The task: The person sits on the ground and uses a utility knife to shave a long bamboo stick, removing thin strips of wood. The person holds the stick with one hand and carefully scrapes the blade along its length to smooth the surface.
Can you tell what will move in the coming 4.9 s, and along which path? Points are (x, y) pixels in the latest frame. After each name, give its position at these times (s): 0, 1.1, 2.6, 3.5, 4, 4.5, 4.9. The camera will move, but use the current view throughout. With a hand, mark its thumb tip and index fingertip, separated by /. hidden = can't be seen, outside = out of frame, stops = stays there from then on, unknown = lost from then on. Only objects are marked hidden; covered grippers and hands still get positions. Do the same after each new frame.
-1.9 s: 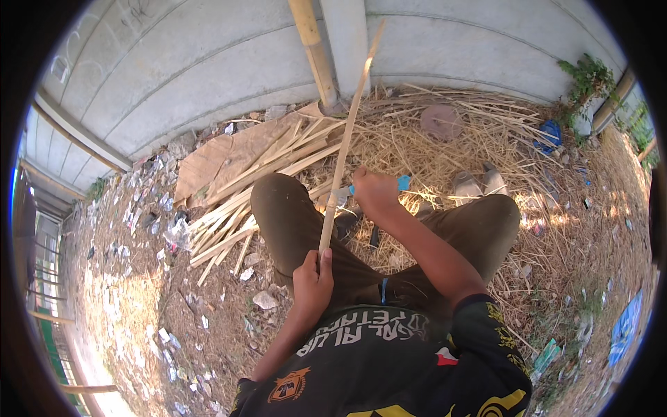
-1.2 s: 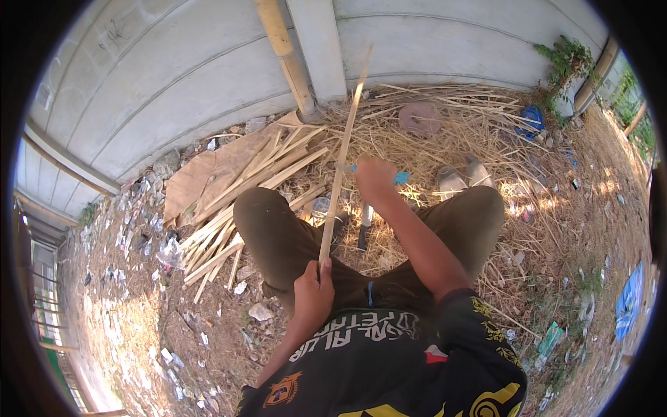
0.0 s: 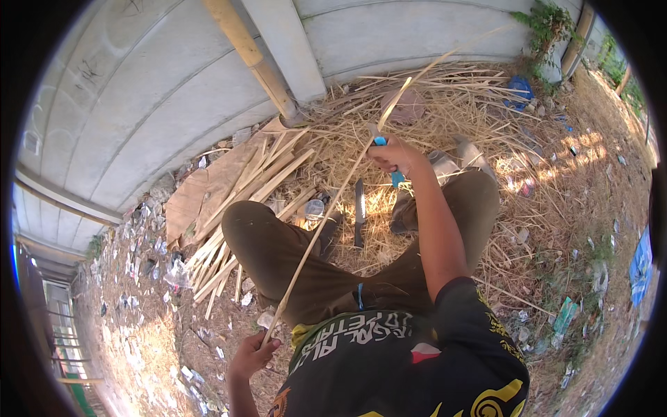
long bamboo stick: (331, 208) (330, 183) (349, 164) (343, 164) (348, 171) (358, 169) (361, 166)
blue utility knife: (388, 156) (388, 133) (393, 122) (401, 120) (407, 116) (414, 117) (430, 112)
left hand: (279, 341)/(275, 350) (295, 320)/(289, 326) stops
right hand: (367, 153)/(371, 153) (364, 115)/(369, 113) (403, 86)/(397, 86) (383, 90)/(380, 95) (391, 91)/(394, 92) (412, 88)/(412, 89) (428, 77)/(421, 81)

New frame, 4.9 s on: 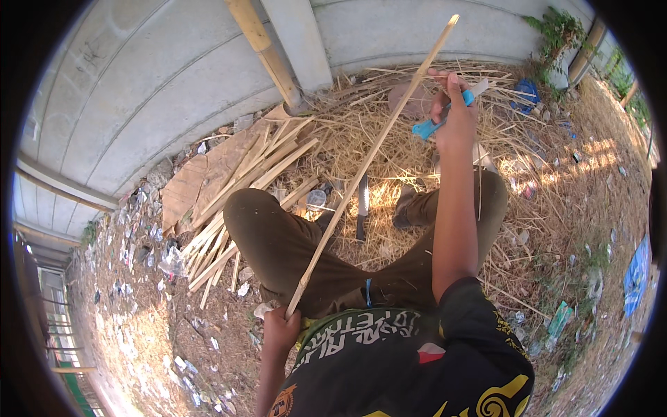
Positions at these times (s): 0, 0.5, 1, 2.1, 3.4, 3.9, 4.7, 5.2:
long bamboo stick: (370, 158) (344, 154) (282, 164) (353, 157) (414, 236) (407, 236) (402, 233) (407, 230)
blue utility knife: (450, 108) (440, 128) (399, 154) (384, 232) stops
black machete: (363, 205) (363, 205) (363, 205) (361, 206) (505, 226) (526, 234) (522, 227) (495, 232)
left hand: (294, 312)/(291, 320) (291, 311)/(288, 320) (286, 307)/(287, 320) (287, 323)/(284, 335) (275, 284)/(256, 286) (264, 296)/(241, 302) (263, 294)/(239, 301) (268, 309)/(241, 305)
right hand: (449, 74)/(441, 77) (412, 111)/(405, 99) (381, 161)/(388, 162) (355, 235)/(362, 235) (482, 263)/(478, 277) (496, 264)/(489, 282) (496, 271)/(492, 290) (484, 273)/(484, 286)

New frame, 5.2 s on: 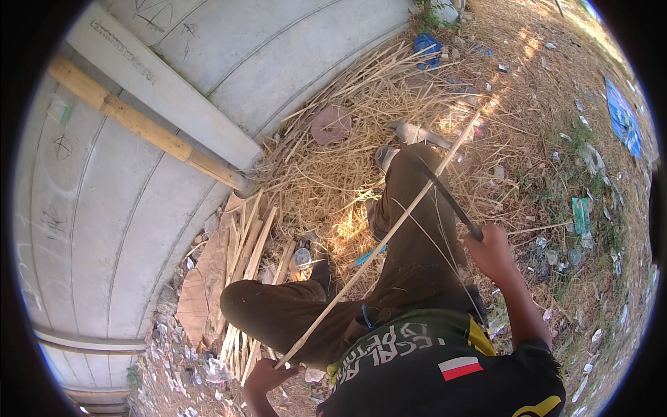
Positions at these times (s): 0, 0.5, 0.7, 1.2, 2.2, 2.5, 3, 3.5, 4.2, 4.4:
long bamboo stick: (384, 242) (385, 242) (384, 243) (384, 244) (371, 224) (276, 216) (245, 227) (266, 192) (249, 213) (245, 214)
blue utility knife: (369, 255) (369, 255) (369, 255) (369, 255) (369, 255) (369, 255) (369, 255) (369, 255) (342, 251) (334, 250)
black machete: (449, 198) (448, 197) (470, 159) (485, 145) (453, 168) (423, 252) (322, 221) (336, 213) (329, 229) (329, 229)
left hand: (302, 372)/(281, 379) (301, 373)/(277, 371) (302, 377)/(277, 372) (298, 377)/(276, 374) (283, 360)/(268, 366) (282, 357)/(279, 375) (284, 351)/(292, 362) (297, 332)/(304, 346) (296, 347)/(307, 363) (294, 343)/(305, 356)
right hand: (468, 238)/(477, 248) (475, 229)/(483, 236) (482, 219)/(494, 233) (490, 208)/(505, 221) (465, 228)/(481, 243) (413, 269)/(429, 276) (330, 241)/(349, 239) (354, 243)/(359, 239) (363, 269)/(367, 264) (336, 257)/(344, 254)

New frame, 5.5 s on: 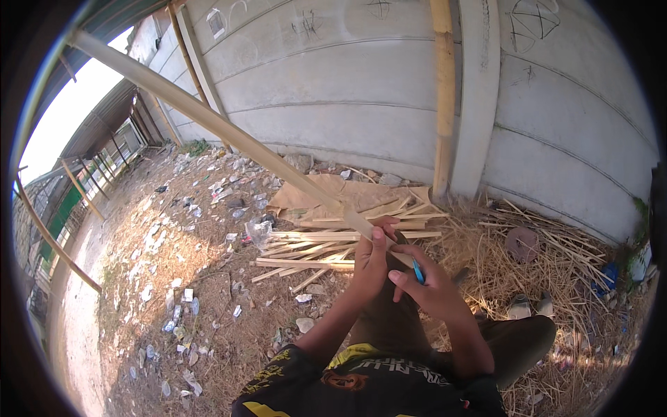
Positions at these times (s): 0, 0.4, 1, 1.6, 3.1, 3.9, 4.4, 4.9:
long bamboo stick: (266, 156) (283, 269) (466, 248) (484, 268) (436, 263) (457, 278) (448, 266) (446, 277)
blue utility knife: (416, 269) (431, 261) (520, 270) (562, 252) (452, 278) (487, 260) (462, 280) (472, 278)
left hand: (375, 228)/(393, 227) (361, 264)/(390, 256) (382, 271)/(377, 255) (410, 299)/(405, 299) (414, 288)/(413, 301) (426, 311)/(421, 321) (415, 300)/(415, 312) (417, 306)/(418, 320)
right hand: (395, 275)/(396, 251) (409, 264)/(409, 258) (509, 257)/(509, 235) (552, 240)/(554, 241) (438, 278)/(440, 276) (475, 264)/(477, 267) (442, 277)/(446, 278) (459, 273)/(459, 276)

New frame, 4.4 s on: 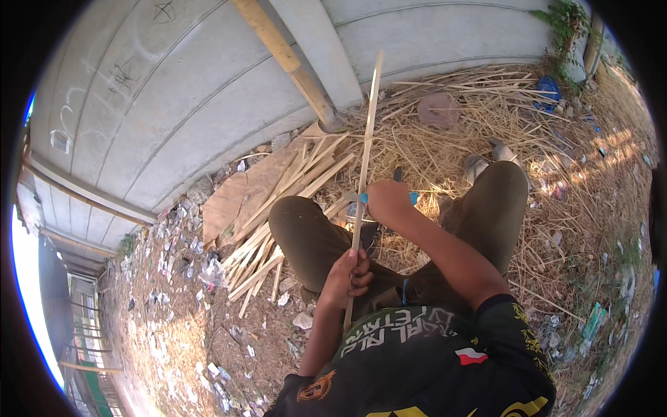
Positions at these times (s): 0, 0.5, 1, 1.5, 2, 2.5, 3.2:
long bamboo stick: (362, 193) (370, 203) (379, 196) (414, 195) (367, 182) (364, 193) (375, 189)
blue utility knife: (384, 198) (396, 186) (402, 163) (394, 173) (386, 185) (385, 201) (397, 171)
left hand: (354, 247)/(363, 258) (362, 250)/(374, 261) (369, 250)/(380, 258) (380, 274)/(388, 279) (355, 262)/(366, 268) (355, 259)/(362, 268) (360, 261)/(366, 276)
right hand: (370, 203)/(375, 201) (386, 186)/(389, 187) (402, 167)/(404, 169) (425, 139)/(432, 144) (377, 188)/(384, 186) (374, 198)/(381, 199) (387, 172)/(394, 175)

